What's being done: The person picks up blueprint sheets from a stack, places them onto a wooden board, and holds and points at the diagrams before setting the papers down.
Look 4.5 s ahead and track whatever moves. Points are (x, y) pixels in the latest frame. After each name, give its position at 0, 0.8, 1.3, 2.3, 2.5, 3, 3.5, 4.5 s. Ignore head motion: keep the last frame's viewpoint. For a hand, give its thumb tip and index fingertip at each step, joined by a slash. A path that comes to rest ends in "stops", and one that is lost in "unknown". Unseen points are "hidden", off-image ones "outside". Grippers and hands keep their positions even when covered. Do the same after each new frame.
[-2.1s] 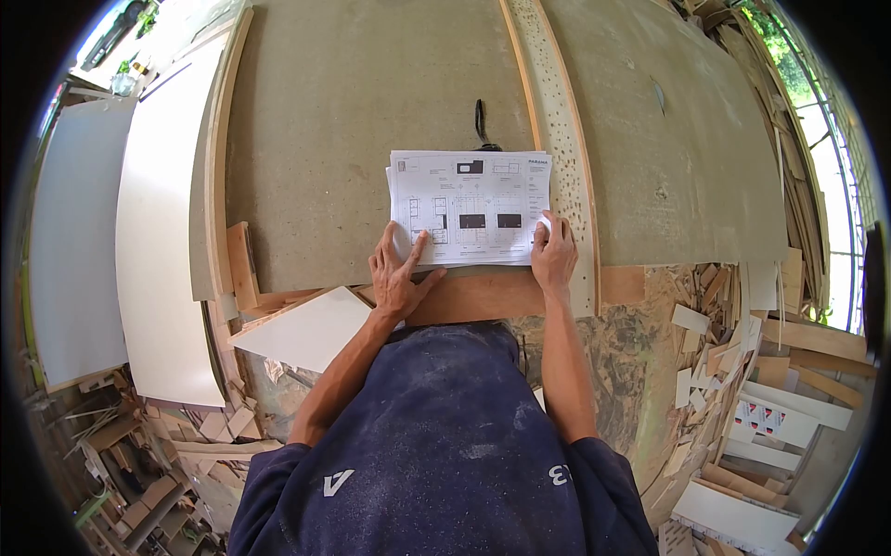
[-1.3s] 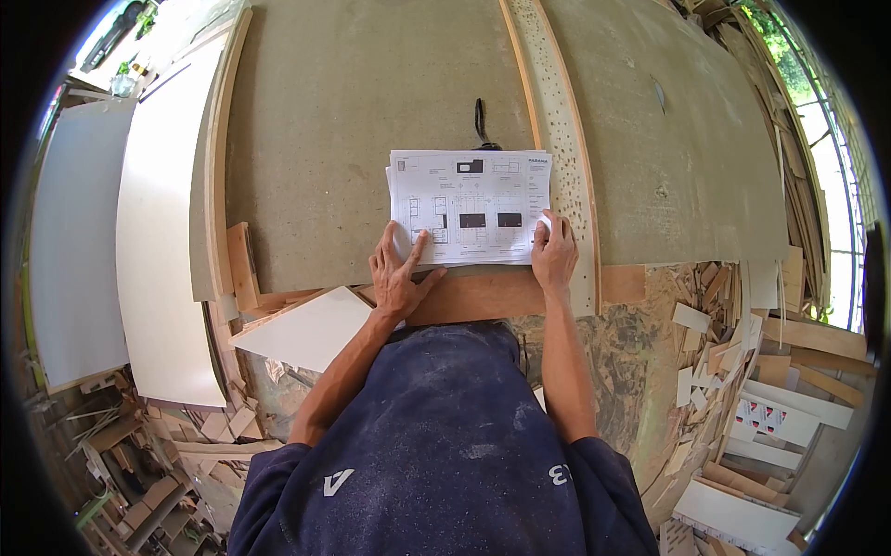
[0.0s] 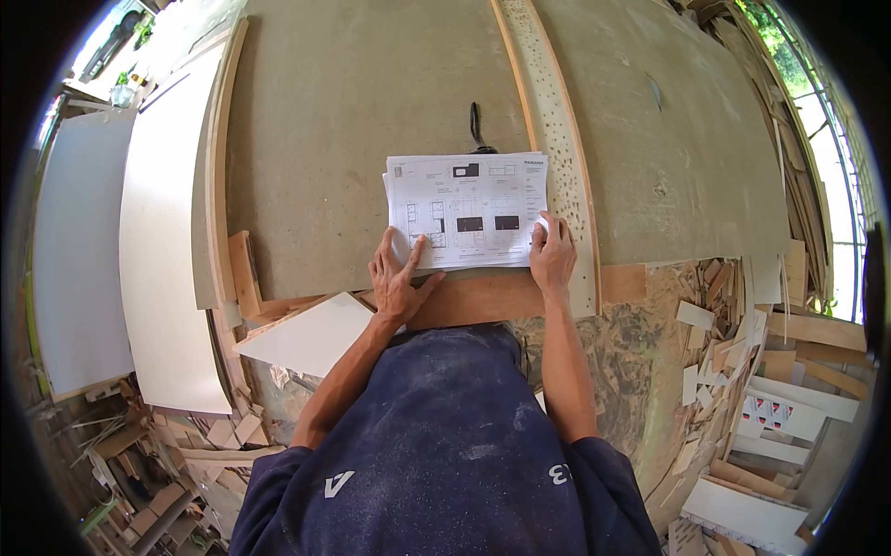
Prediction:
stack of white blueprint sheets: (466, 211) (465, 211) (465, 212) (458, 201) (384, 181) (307, 200) (312, 195) (312, 195)
left hand: (439, 276)/(424, 236) (439, 276)/(424, 237) (438, 276)/(424, 237) (416, 254)/(399, 233) (334, 241)/(316, 224) (306, 263)/(281, 251) (333, 248)/(315, 230) (335, 248)/(315, 230)
right hand: (540, 226)/(545, 215) (539, 227)/(544, 214) (539, 227)/(544, 214) (536, 205)/(532, 190) (459, 172)/(452, 163) (396, 204)/(397, 184) (362, 225)/(359, 200) (363, 223)/(363, 199)

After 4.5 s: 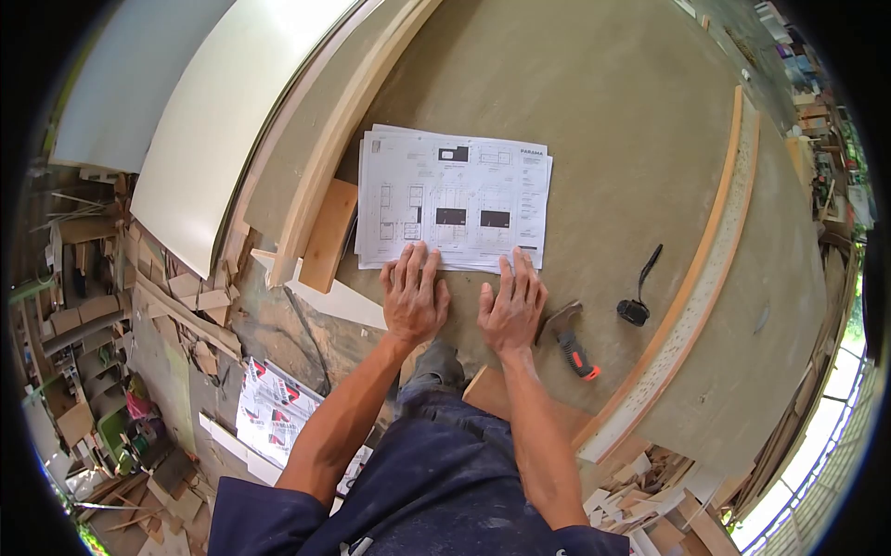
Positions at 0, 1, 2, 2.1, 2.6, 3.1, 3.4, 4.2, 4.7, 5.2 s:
hammer with black and red handle: (569, 343) (569, 343) (569, 343) (569, 343) (569, 343) (569, 343) (569, 343) (569, 343) (569, 343) (566, 318)
right hand: (488, 285)/(506, 259) (488, 286)/(507, 257) (487, 286)/(511, 254) (487, 285)/(511, 253) (488, 286)/(498, 251) (487, 286)/(509, 251) (485, 285)/(505, 250) (486, 288)/(502, 253) (491, 324)/(509, 296) (557, 346)/(585, 330)

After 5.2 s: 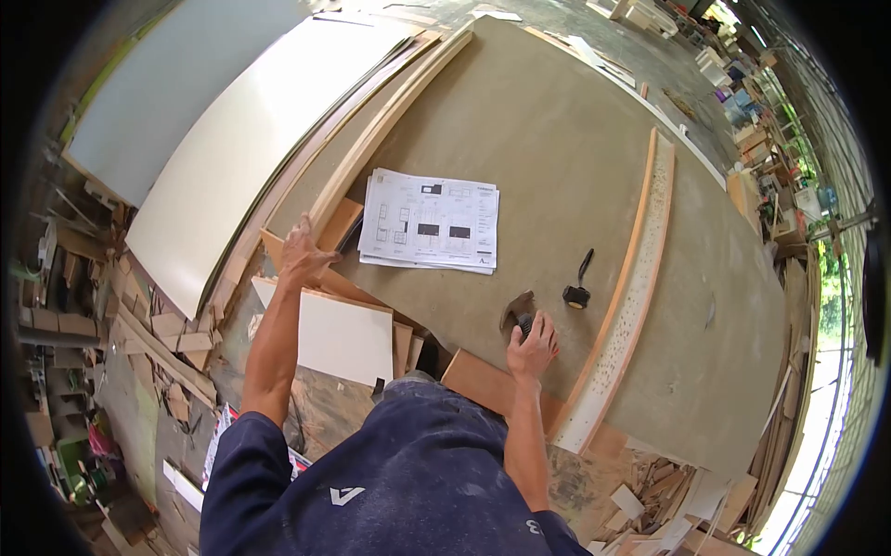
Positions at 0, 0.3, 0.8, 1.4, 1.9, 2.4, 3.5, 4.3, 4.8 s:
hammer with black and red handle: (525, 324) (525, 321) (498, 300) (508, 312) stops
left hand: (339, 260)/(300, 215) (332, 253)/(305, 204) (339, 256)/(317, 197) (506, 365)/(510, 332) (615, 430)/(625, 405) (636, 435)/(645, 415) outside outside outside
right hand: (517, 328)/(539, 313) (520, 332)/(538, 317) (492, 311)/(505, 296) (610, 410)/(618, 403) (613, 493)/(610, 493) (589, 521)/(586, 526) (623, 517)/(618, 519) (585, 529)/(584, 529) (565, 512)/(573, 511)

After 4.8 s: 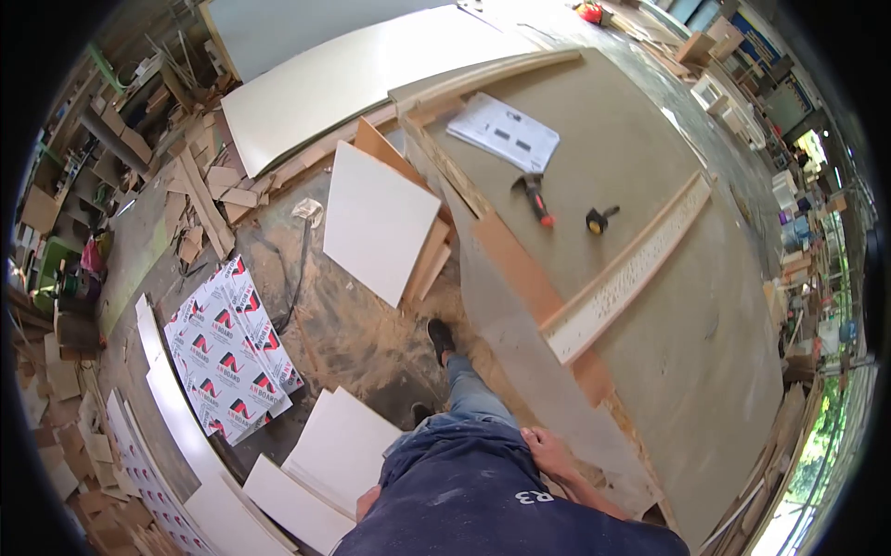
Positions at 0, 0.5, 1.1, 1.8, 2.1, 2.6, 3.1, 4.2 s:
black and yellow tape measure with strap: (596, 221) (596, 221) (610, 212) (303, 177) (301, 147) (326, 127) (359, 47) (520, 62)
left hand: (375, 480)/(389, 487) (366, 385)/(370, 391) (352, 298)/(349, 304) (222, 274)/(226, 287) (213, 225)/(216, 241) (245, 121)/(240, 135) (360, 35)/(363, 44) (503, 53)/(503, 60)
right hand: (524, 428)/(531, 441) (556, 243)/(557, 240) (596, 212)/(613, 214) (295, 179)/(311, 173) (294, 143)/(308, 147) (321, 120)/(333, 127) (355, 46)/(361, 52) (519, 57)/(517, 63)

